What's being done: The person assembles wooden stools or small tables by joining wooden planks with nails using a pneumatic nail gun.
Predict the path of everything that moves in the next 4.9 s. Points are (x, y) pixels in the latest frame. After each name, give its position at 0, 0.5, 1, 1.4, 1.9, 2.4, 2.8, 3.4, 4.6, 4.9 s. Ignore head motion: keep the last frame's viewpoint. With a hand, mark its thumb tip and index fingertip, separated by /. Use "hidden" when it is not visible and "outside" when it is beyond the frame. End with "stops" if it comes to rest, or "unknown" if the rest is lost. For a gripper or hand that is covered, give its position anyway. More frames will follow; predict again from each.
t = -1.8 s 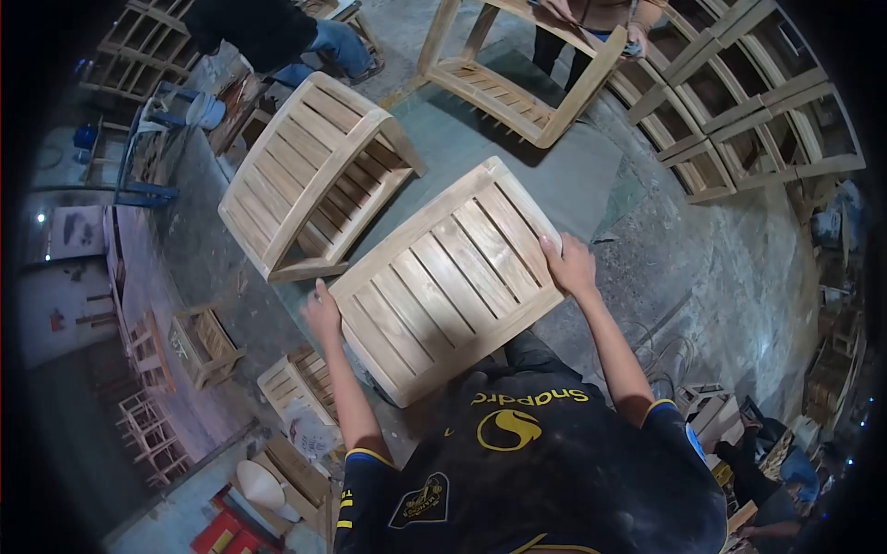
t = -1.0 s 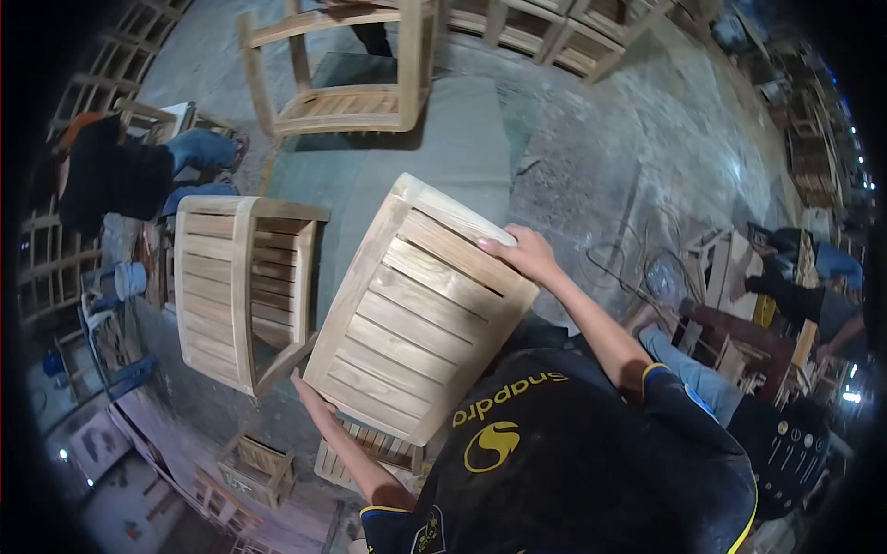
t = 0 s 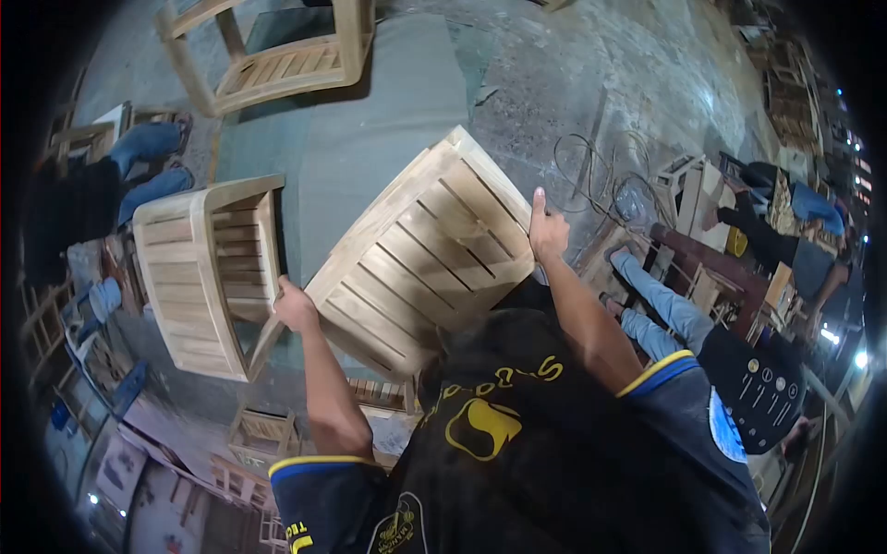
slatted wooden stool: (423, 260) (424, 265) (423, 262) (428, 259) (431, 255) (425, 256) (420, 257) (405, 276) (355, 276) (354, 282)
left hand: (287, 286)/(296, 304) (280, 283)/(287, 298) (284, 281)/(291, 295) (285, 282)/(289, 294) (278, 271)/(283, 284) unknown

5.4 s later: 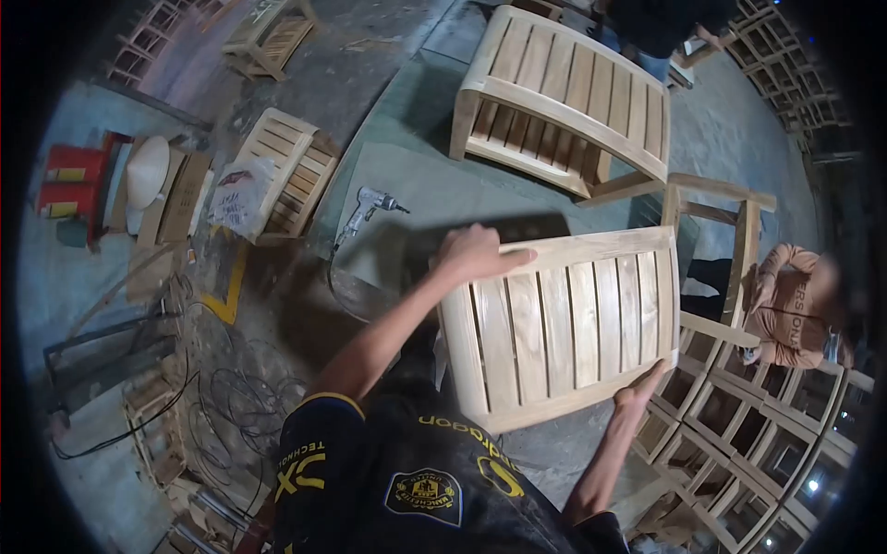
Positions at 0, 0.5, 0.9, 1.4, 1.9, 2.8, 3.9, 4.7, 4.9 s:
slatted wooden stool: (561, 328) (550, 306) (505, 283) (527, 296) (538, 326) (560, 359) (567, 286) (563, 345) (546, 348)
left hand: (530, 260)/(484, 255) (482, 391)/(477, 391) (531, 397)/(540, 397) (520, 211)/(507, 200) (498, 149)/(487, 157) (580, 226)/(561, 218) (514, 155)/(493, 163) (516, 158)/(510, 173) (511, 162)/(507, 176)
right hand: (667, 360)/(649, 342) (637, 238)/(611, 246) (516, 183)/(526, 206) (609, 363)/(621, 369) (597, 414)/(574, 422) (575, 444)/(548, 443) (643, 354)/(626, 364) (606, 428)/(589, 442) (589, 435)/(570, 447)

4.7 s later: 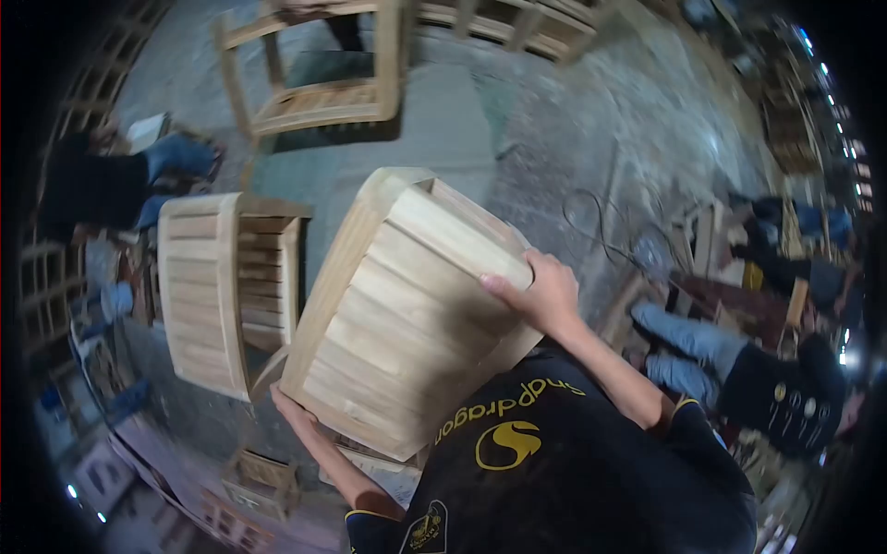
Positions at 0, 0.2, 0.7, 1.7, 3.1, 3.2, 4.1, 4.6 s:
slatted wooden stool: (409, 316) (422, 316) (436, 294) (373, 339) (443, 302) (440, 293) (447, 304) (450, 312)
left hand: (277, 379)/(291, 370) (283, 367)/(296, 358) (305, 319)/(307, 325) (289, 397)/(296, 401) (301, 315)/(305, 332) (302, 313)/(305, 331) (296, 322)/(305, 337) (295, 327)/(304, 336)
right hand: (482, 282)/(519, 262) (488, 314)/(522, 294) (550, 219)/(542, 232) (421, 228)/(446, 215) (564, 247)/(563, 262) (560, 243)/(562, 262) (570, 253)/(570, 262) (571, 255)/(572, 266)

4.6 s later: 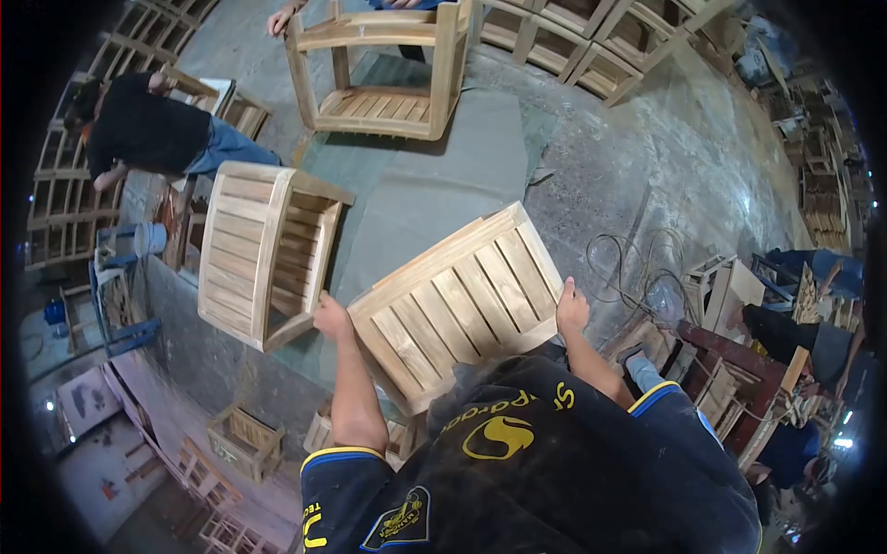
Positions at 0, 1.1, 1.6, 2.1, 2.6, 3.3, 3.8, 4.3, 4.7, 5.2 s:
slatted wooden stool: (457, 307) (381, 296) (378, 277) (380, 277) (384, 278) (429, 303) (433, 320) (217, 404) (166, 283) (236, 182)
left hand: (323, 292)/(328, 303) (303, 347)/(321, 341) (299, 324)/(307, 334) (301, 327)/(308, 335) (299, 329)/(308, 337) (333, 375)/(353, 358) (361, 377)/(371, 372) (192, 507)/(184, 469) (196, 399)/(188, 383) (374, 297)/(379, 295)
right hand: (572, 279)/(573, 290) (463, 213)/(492, 215) (439, 198)/(466, 199) (437, 199)/(465, 198) (439, 199)/(466, 201) (508, 185)/(502, 215) (492, 218)/(504, 230) (332, 65)/(308, 93) (255, 114)/(256, 130) (528, 263)/(526, 263)

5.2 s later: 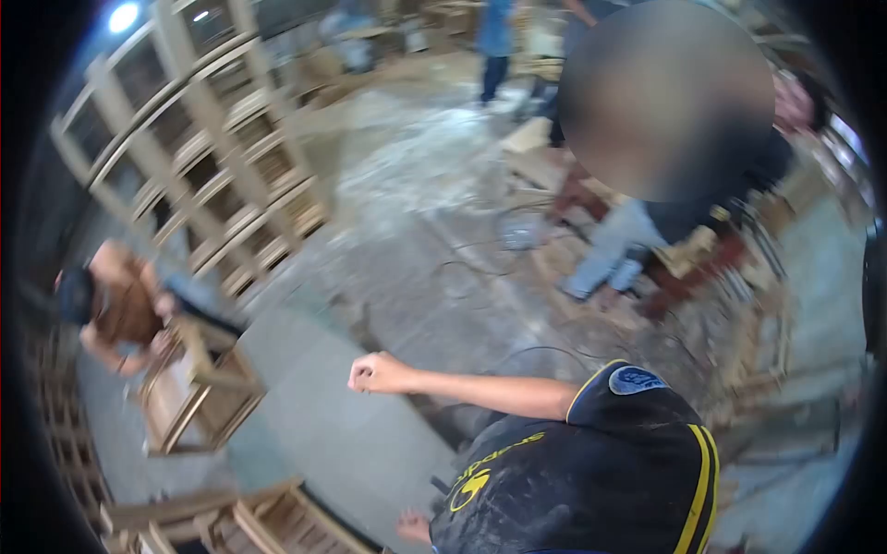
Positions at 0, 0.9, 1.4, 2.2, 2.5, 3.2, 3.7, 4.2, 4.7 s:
wooden stool with multitone slats: hidden (727, 117) (622, 170) (571, 238) (555, 250) (555, 290) (564, 284) (554, 286) (528, 330)
left hand: (383, 513)/(386, 508) (566, 165)/(572, 169) (562, 198)/(569, 198) (516, 269)/(527, 256) (511, 287)/(521, 271) (516, 298)/(529, 285) (528, 295)/(547, 291) (475, 334)/(488, 341) (455, 488)/(459, 487)
right hand: (350, 386)/(354, 386) (711, 99)/(744, 85) (661, 225)/(671, 200) (604, 286)/(600, 286) (605, 296)/(600, 296) (597, 302)/(591, 304) (618, 271)/(609, 306) (580, 262)/(584, 307) (562, 258)/(564, 304)

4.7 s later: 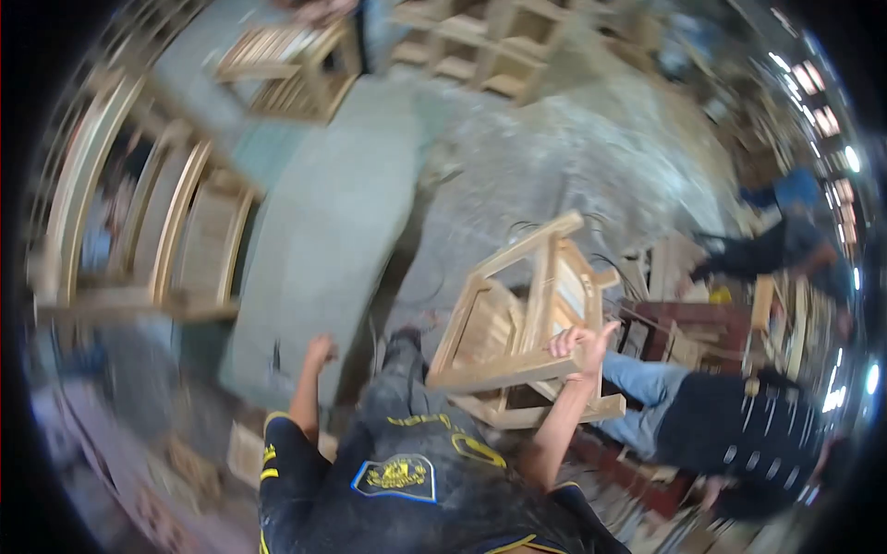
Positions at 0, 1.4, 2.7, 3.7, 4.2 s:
wooden stool with multitone slats: (527, 325) (335, 247) (297, 340) stops
silver pneumatic gun: hidden (259, 410) (268, 412) (337, 488) (342, 485)
printed plastic bag of fasteners: hidden (271, 515) (283, 497) (291, 502) (295, 504)
left hand: (328, 335)/(331, 338) (291, 386)/(288, 387) (310, 495)/(310, 490) (299, 498)/(298, 496) (301, 502)/(297, 496)
right hand: (617, 325)/(573, 348) (222, 237)/(229, 271) (285, 403)/(283, 393) (355, 477)/(352, 470) (359, 473)/(356, 465)

